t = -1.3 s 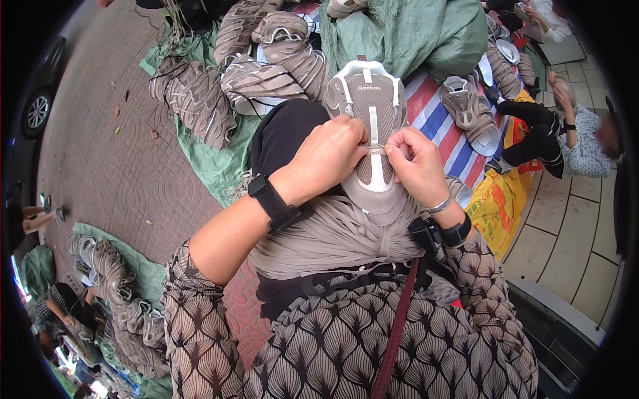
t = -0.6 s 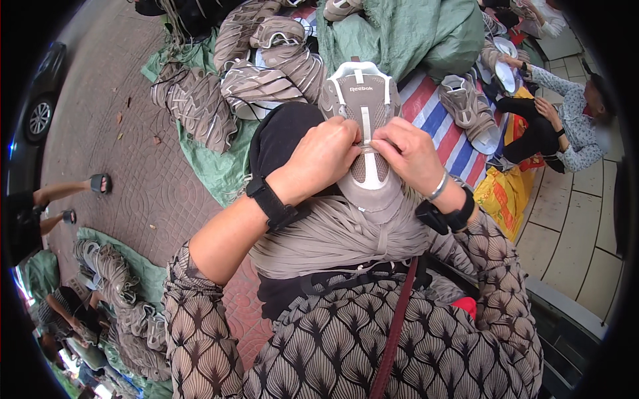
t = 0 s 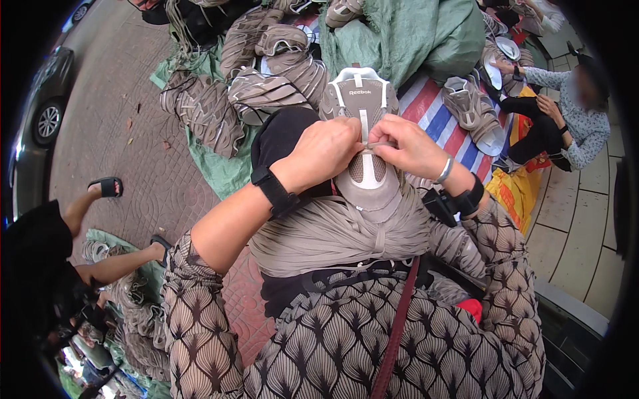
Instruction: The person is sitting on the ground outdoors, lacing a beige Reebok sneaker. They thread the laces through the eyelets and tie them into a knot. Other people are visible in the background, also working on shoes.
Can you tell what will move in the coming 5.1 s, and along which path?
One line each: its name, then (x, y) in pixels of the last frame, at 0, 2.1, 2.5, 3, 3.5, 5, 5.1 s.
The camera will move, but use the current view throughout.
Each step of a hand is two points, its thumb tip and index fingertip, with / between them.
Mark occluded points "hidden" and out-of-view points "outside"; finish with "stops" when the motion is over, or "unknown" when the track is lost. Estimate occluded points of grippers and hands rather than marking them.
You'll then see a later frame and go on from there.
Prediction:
left hand: (356, 146)/(348, 138) (89, 257)/(92, 252) (167, 131)/(171, 127) (323, 141)/(328, 132) (332, 144)/(331, 139) (335, 156)/(332, 140) (341, 161)/(333, 149)
right hand: (377, 149)/(376, 140) (597, 211)/(596, 209) (456, 131)/(452, 131) (396, 150)/(398, 156) (389, 144)/(393, 142) (389, 150)/(382, 129) (390, 155)/(387, 133)

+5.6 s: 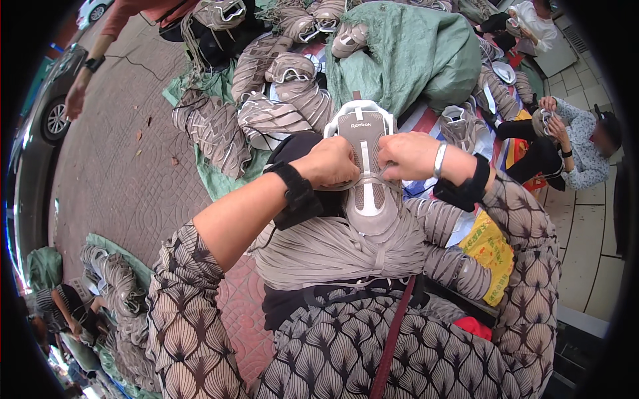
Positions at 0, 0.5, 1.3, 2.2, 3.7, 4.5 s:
left hand: (352, 172)/(346, 175) (357, 145)/(352, 150) (335, 95)/(339, 98) (348, 13)/(366, 20) (343, 178)/(342, 171) (344, 192)/(339, 192)
right hand: (388, 173)/(390, 168) (385, 171)/(383, 174) (345, 102)/(331, 112) outside (343, 88)/(338, 105) (348, 87)/(339, 100)

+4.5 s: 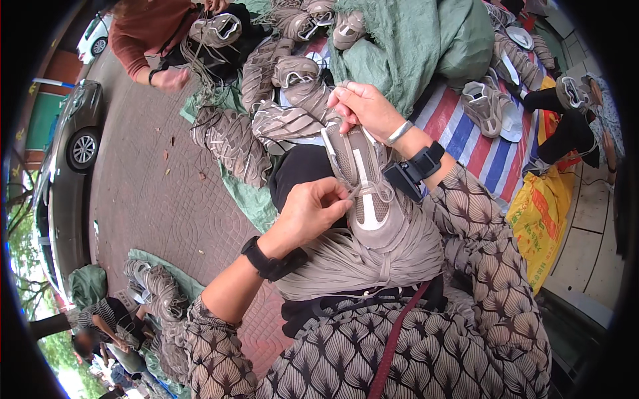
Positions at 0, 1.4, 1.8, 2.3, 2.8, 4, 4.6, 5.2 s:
left hand: (347, 202)/(342, 202) (357, 133)/(362, 141) (325, 90)/(351, 113) (207, 108)/(227, 98) (114, 247)/(122, 245) (353, 194)/(341, 177) (310, 184)/(305, 180) (337, 184)/(336, 181)
right hand: (334, 90)/(329, 105) outside (355, 69)/(362, 80) unknown

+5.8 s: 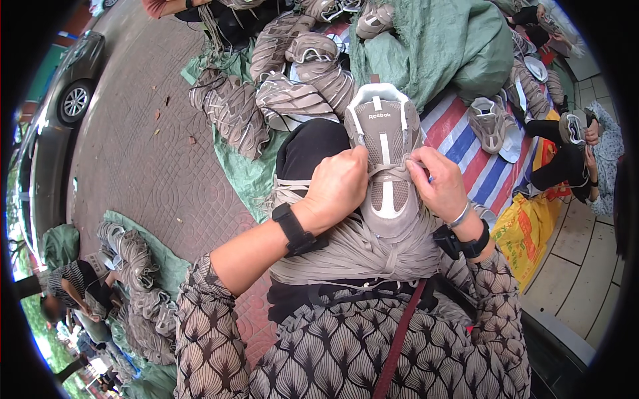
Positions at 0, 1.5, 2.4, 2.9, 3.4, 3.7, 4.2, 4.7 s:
beige shoelace: (385, 170) (383, 162) (399, 81) (389, 166) (390, 168) (390, 168) (394, 173) (400, 118)
left hand: (361, 164)/(357, 162) (364, 53)/(360, 56) (396, 130)/(401, 108) (377, 176)/(375, 165) (381, 168)/(374, 170) (379, 156)/(371, 146) (394, 160)/(390, 151) (397, 160)/(395, 150)
right hand: (411, 165)/(416, 162) (365, 49)/(358, 58) outside outside (380, 2)/(373, 16) (390, 5)/(384, 21) outside/(379, 16) (390, 5)/(385, 20)

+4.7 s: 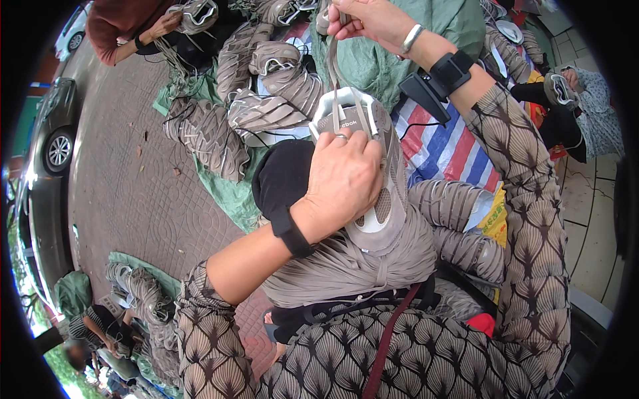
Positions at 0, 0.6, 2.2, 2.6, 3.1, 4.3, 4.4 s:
beige shoelace: (367, 125) (374, 171) (365, 176) (371, 183) (359, 173) (361, 171) (361, 167)
left hand: (372, 170)/(367, 160) (361, 215)/(386, 182) (357, 190)/(353, 173) (339, 151)/(325, 132) (361, 106)/(366, 116) (114, 239)/(118, 230) (131, 218)/(139, 213)
right hand: (336, 0)/(333, 19) outside outside outside outside (594, 158)/(591, 156) (559, 145)/(553, 138)

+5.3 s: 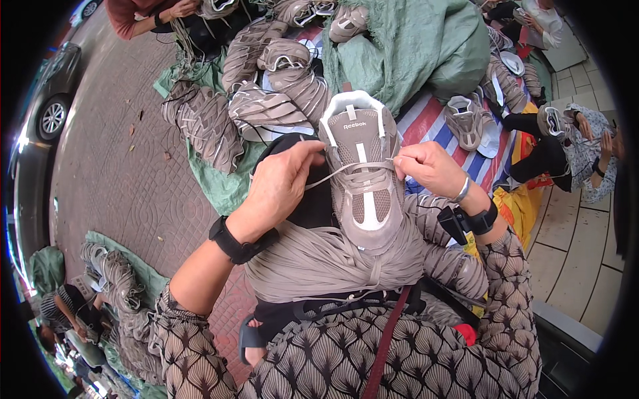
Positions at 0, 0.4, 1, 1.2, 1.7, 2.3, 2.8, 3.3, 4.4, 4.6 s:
left hand: (315, 157)/(318, 151) (311, 161)/(317, 148) (334, 173)/(324, 179) (336, 171)/(333, 183) (333, 175)/(336, 161) (339, 57)/(334, 62) (349, 6)/(358, 19) (330, 23)/(327, 26) (378, 123)/(371, 95) (367, 96)/(352, 89)
right hand: (398, 161)/(403, 175) (391, 163)/(402, 167) (393, 164)/(404, 168) (403, 160)/(405, 144) (396, 168)/(396, 155) (353, 31)/(348, 40) outside outside/(367, 2) outside/(366, 10) outside/(348, 2)

